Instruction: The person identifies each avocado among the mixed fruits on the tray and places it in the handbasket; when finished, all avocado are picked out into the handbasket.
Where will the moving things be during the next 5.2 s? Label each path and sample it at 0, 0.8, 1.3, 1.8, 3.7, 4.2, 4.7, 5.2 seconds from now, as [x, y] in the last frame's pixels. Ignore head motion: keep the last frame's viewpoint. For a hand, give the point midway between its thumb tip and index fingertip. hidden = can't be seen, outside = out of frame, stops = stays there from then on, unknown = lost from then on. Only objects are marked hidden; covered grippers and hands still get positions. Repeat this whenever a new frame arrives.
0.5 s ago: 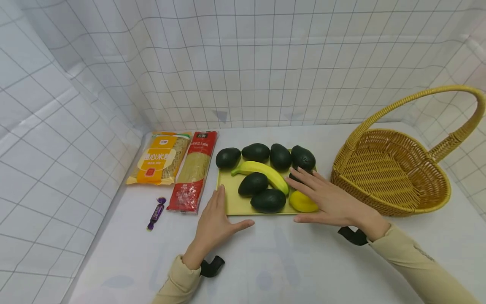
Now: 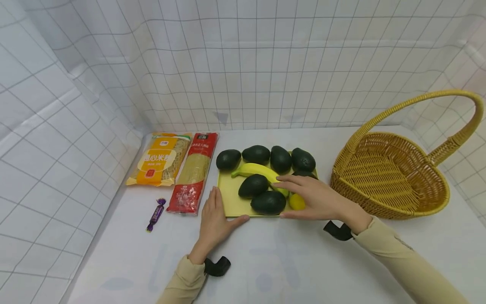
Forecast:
dark green avocado: [268, 203] [268, 203] [268, 203] [269, 201] [393, 162] [387, 151] [374, 151] [371, 153]
right hand: [270, 201] [259, 207] [258, 207] [259, 206] [383, 164] [374, 149] [361, 151] [362, 151]

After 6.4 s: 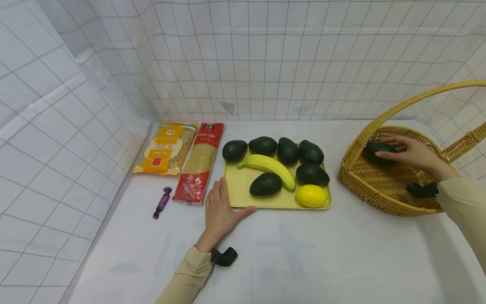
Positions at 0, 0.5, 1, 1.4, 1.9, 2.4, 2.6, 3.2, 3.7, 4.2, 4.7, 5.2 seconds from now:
dark green avocado: [266, 184] [266, 184] [266, 184] [266, 184] [266, 184] [266, 184] [266, 184] [266, 184] [265, 186] [265, 189] [267, 194] [271, 189]
right hand: [371, 148] [374, 150] [381, 152] [376, 170] [328, 185] [284, 184] [273, 183] [256, 188] [255, 189] [256, 192] [258, 198] [259, 194]

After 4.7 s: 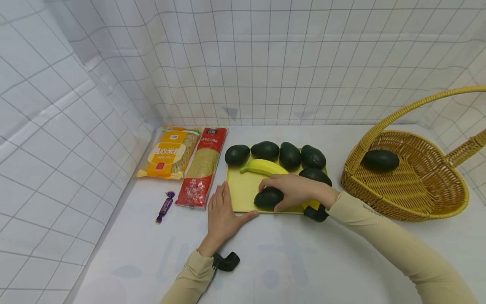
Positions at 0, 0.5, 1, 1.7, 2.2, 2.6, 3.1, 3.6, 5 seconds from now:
dark green avocado: [270, 198] [273, 194] [280, 180] [316, 164] [365, 169] [406, 169] [403, 163] [382, 166] [371, 171]
right hand: [260, 202] [262, 198] [266, 184] [309, 162] [361, 164] [400, 165] [394, 157] [372, 160] [368, 165]

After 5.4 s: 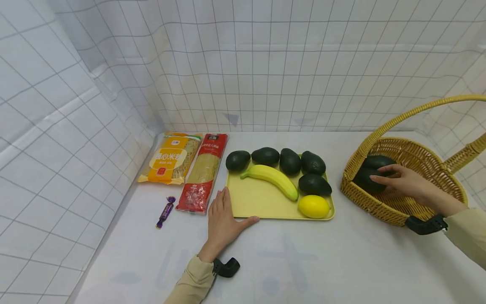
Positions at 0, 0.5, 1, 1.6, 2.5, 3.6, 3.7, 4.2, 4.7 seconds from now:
right hand: [368, 175] [372, 176] [378, 173] [352, 182] [302, 180] [297, 180] [297, 180] [295, 180] [298, 177]

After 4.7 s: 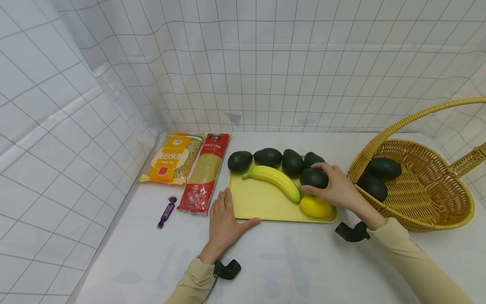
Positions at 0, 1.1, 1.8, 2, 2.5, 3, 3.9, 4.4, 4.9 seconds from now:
dark green avocado: [315, 179] [332, 182] [399, 181] [421, 180] [435, 170] [426, 173] [418, 174] stops
yellow lemon: [316, 205] [311, 192] [314, 188] stops
right hand: [300, 178] [321, 173] [394, 166] [416, 165] [427, 161] [412, 167] [403, 168] [404, 164] [404, 163]

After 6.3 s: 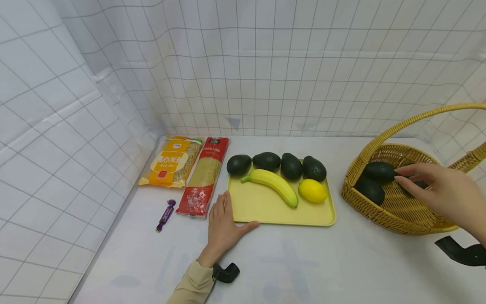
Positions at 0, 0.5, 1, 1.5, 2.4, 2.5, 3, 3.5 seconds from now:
right hand: [389, 177] [351, 184] [310, 175] [296, 167] [300, 164] stops

